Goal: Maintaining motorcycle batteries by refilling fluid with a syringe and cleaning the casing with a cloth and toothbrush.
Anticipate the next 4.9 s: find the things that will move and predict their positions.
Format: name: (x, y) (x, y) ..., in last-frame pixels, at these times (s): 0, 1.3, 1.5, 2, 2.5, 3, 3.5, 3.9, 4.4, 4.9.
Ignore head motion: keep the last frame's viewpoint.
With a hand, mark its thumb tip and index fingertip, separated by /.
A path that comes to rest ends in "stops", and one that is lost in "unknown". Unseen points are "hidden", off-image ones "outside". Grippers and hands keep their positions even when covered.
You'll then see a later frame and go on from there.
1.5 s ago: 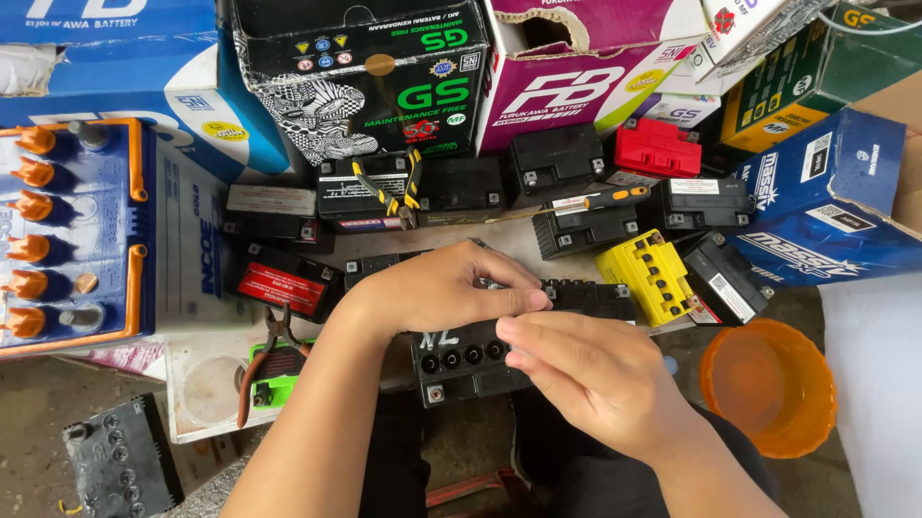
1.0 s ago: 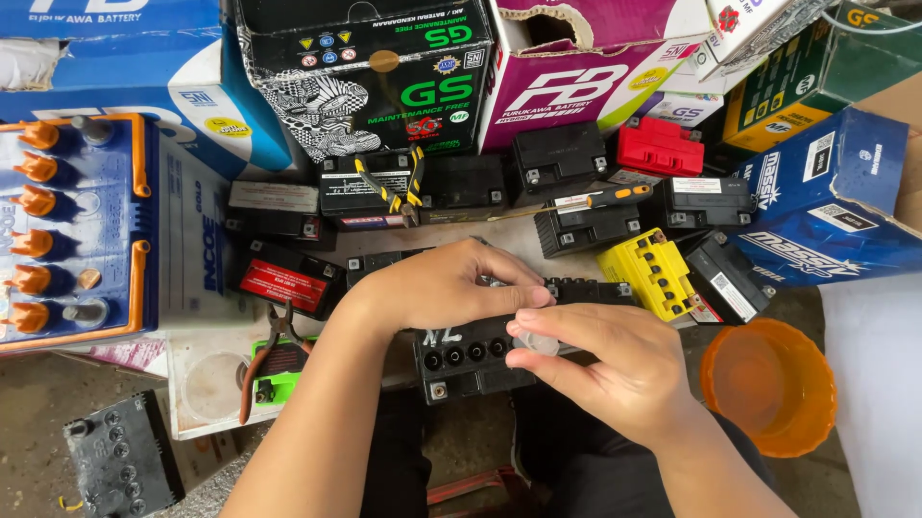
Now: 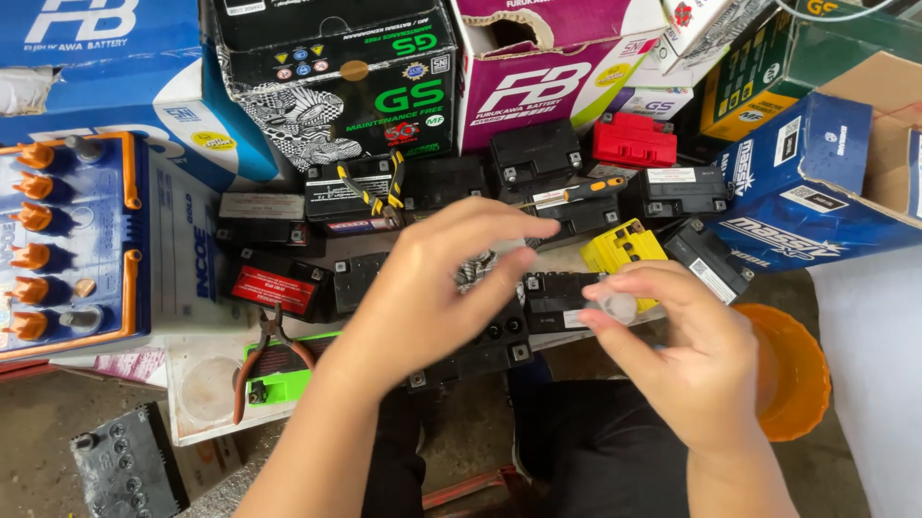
clear plastic syringe: (611, 307) (753, 374) (734, 374) (728, 372) (721, 363) (728, 358) (720, 361) stops
left hand: (529, 255)/(554, 230) (731, 381)/(738, 378) (718, 379)/(719, 374) (719, 380)/(720, 376) (711, 374)/(707, 370) (720, 373)/(714, 369) (731, 376)/(707, 369) (738, 367)/(715, 369) (725, 377)/(714, 369) (725, 378)/(715, 371)
right hand: (586, 319)/(617, 288) (731, 386)/(757, 373) (720, 382)/(740, 371) (714, 381)/(736, 372) (707, 371)/(726, 362) (715, 368)/(734, 360) (702, 374)/(720, 358) (704, 370)/(720, 355) stops

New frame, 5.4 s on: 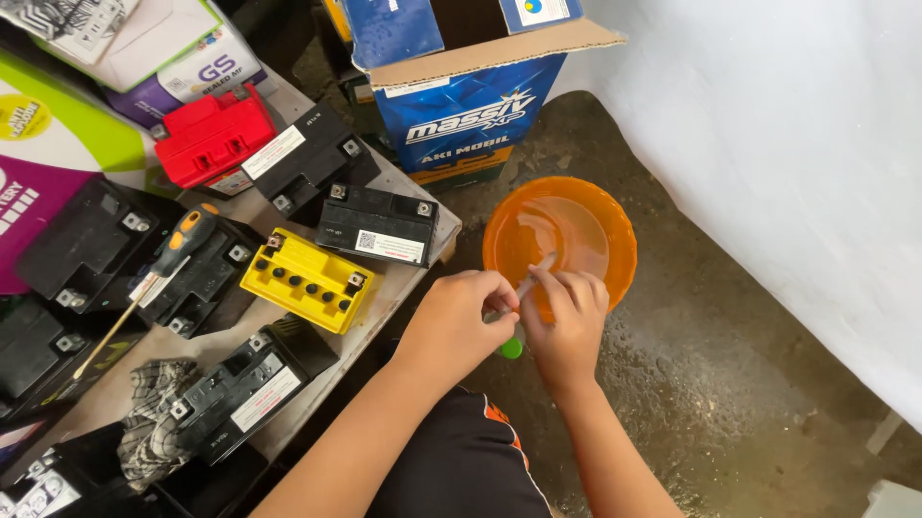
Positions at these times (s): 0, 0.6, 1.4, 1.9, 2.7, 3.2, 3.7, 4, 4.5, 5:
clear plastic syringe: (530, 282) (399, 362) outside outside outside outside outside outside outside outside
black six-cell battery marked XL: (50, 496) (50, 496) (50, 496) outside outside outside outside outside outside outside
left hand: (509, 312)/(508, 310) (394, 402)/(385, 350) outside outside outside outside outside outside outside outside
right hand: (531, 284)/(534, 269) (421, 361)/(413, 324) outside outside/(35, 476) outside outside outside outside outside outside

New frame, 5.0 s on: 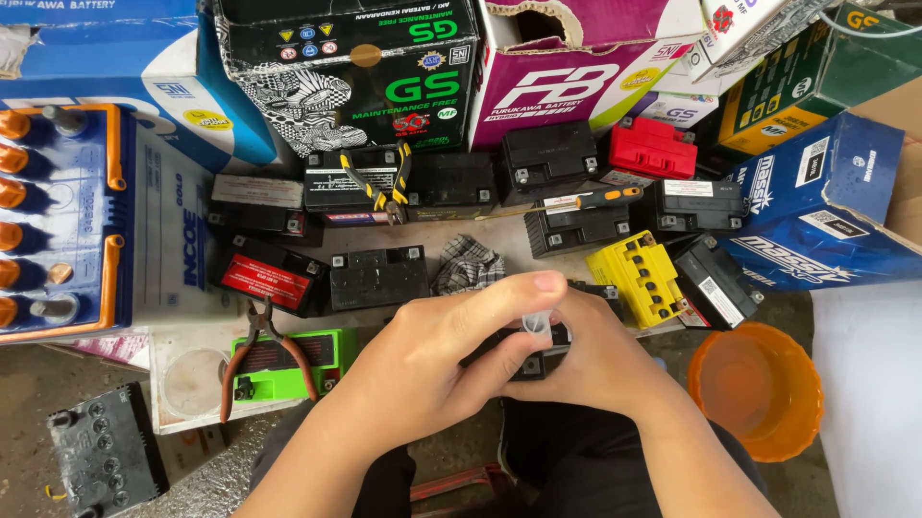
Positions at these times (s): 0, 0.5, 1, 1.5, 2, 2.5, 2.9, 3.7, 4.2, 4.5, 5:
left hand: (529, 340)/(549, 282) (526, 341)/(551, 281) (527, 342)/(553, 287) (529, 341)/(557, 292) (531, 344)/(555, 297) (531, 342)/(560, 301) (532, 341)/(562, 301) (534, 347)/(561, 305) stops
right hand: (495, 381)/(510, 341) (491, 384)/(506, 337) (497, 381)/(505, 344) (494, 382)/(489, 324) (493, 383)/(491, 326) (496, 384)/(489, 326) (498, 381)/(492, 330) (497, 384)/(491, 326) (493, 384)/(491, 322) (496, 389)/(491, 311) (497, 387)/(489, 320)

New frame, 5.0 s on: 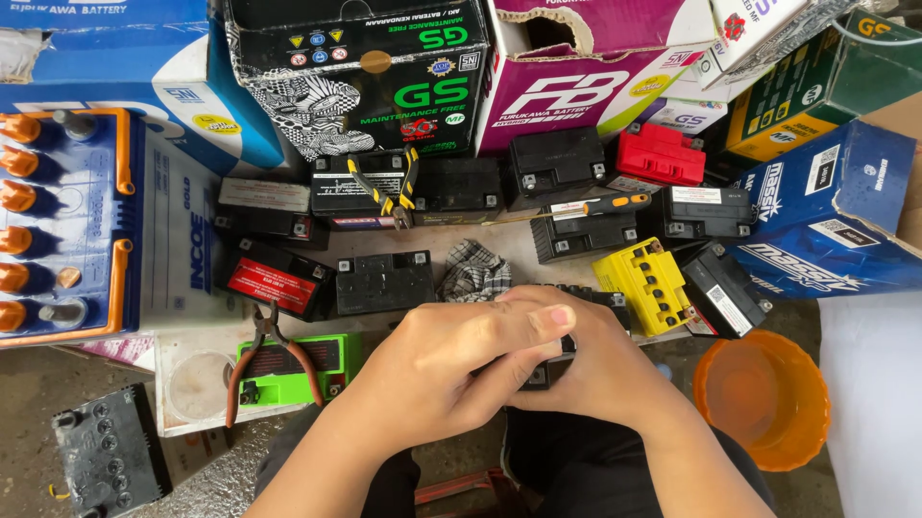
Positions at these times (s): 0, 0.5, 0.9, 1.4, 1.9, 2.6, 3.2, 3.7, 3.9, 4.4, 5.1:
clear plastic syringe: hidden hidden (549, 336) hidden hidden hidden hidden hidden hidden (545, 333) (460, 291)
left hand: (536, 350)/(561, 317) (537, 350)/(565, 318) (541, 344)/(567, 310) (536, 341)/(579, 315) (535, 339)/(576, 313) (560, 352)/(586, 308) (547, 348)/(579, 320) (543, 345)/(576, 317) (542, 345)/(574, 321) (540, 350)/(582, 336) (462, 294)/(457, 240)
right hand: (500, 392)/(493, 324) (499, 395)/(497, 310) (505, 380)/(486, 320) (505, 386)/(490, 326) (503, 388)/(495, 326) (503, 391)/(492, 318) (499, 397)/(502, 306) (497, 400)/(500, 312) (497, 402)/(498, 309) (510, 397)/(500, 309) (493, 412)/(497, 318)

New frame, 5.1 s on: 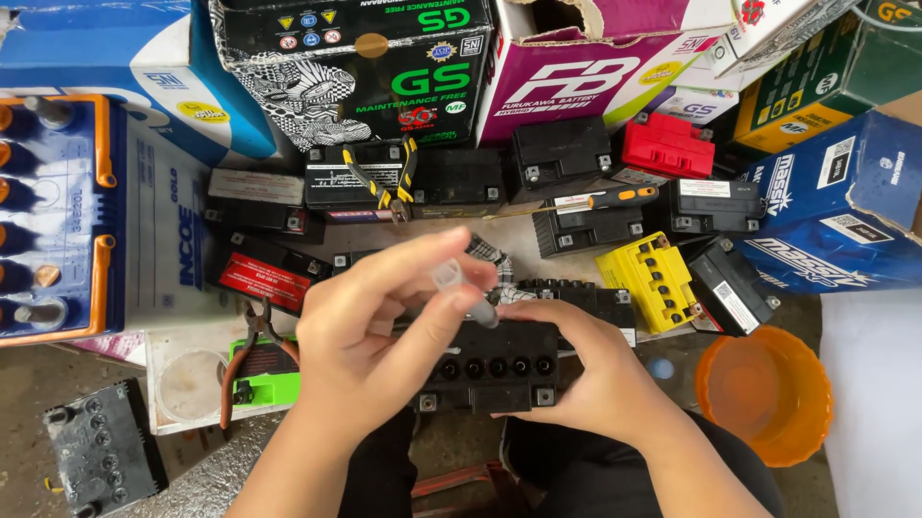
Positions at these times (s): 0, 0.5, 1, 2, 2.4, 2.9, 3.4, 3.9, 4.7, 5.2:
clear plastic syringe: (464, 294) (452, 274) (462, 280) (775, 490) (799, 479) (811, 448) (755, 409) (743, 398) (740, 386) (735, 381)
black six-cell battery marked XL: (487, 366) (485, 369) (483, 358) (486, 340) stops
left hand: (465, 297)/(461, 240) (453, 276)/(445, 216) (463, 280)/(459, 222) (801, 512)/(847, 515) (791, 505)/(834, 487) (808, 463)/(817, 453) (754, 419)/(761, 420) (731, 403)/(735, 403) (732, 395)/(731, 394) (729, 395)/(727, 394)
right hand: (496, 413)/(500, 316) (498, 417)/(509, 318) (495, 412)/(502, 313) (726, 457)/(761, 424) (780, 466)/(792, 441) (784, 434)/(811, 420) (740, 417)/(772, 401) (727, 407)/(744, 400) (731, 397)/(742, 387) (725, 392)/(733, 386)

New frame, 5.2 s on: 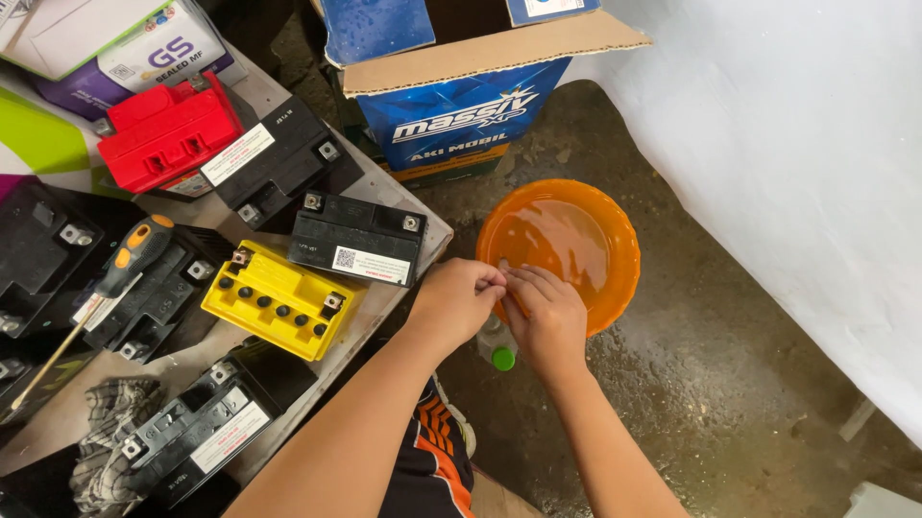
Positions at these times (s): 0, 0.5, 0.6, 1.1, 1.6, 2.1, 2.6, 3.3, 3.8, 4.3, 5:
clear plastic syringe: (503, 272) (503, 275) (504, 275) (507, 273) (507, 271) (511, 275) (563, 282) outside outside outside outside
left hand: (500, 293)/(506, 289) (501, 296)/(508, 291) (502, 295)/(509, 290) (507, 297)/(513, 293) (507, 302)/(515, 297) (512, 308)/(519, 301) (486, 368)/(497, 299) outside outside outside unknown
right hand: (503, 289)/(502, 279) (506, 285)/(504, 274) (507, 285)/(504, 273) (511, 280)/(507, 269) (515, 279)/(508, 269) (519, 282)/(513, 271) (547, 289)/(552, 273) outside/(42, 494) outside outside outside

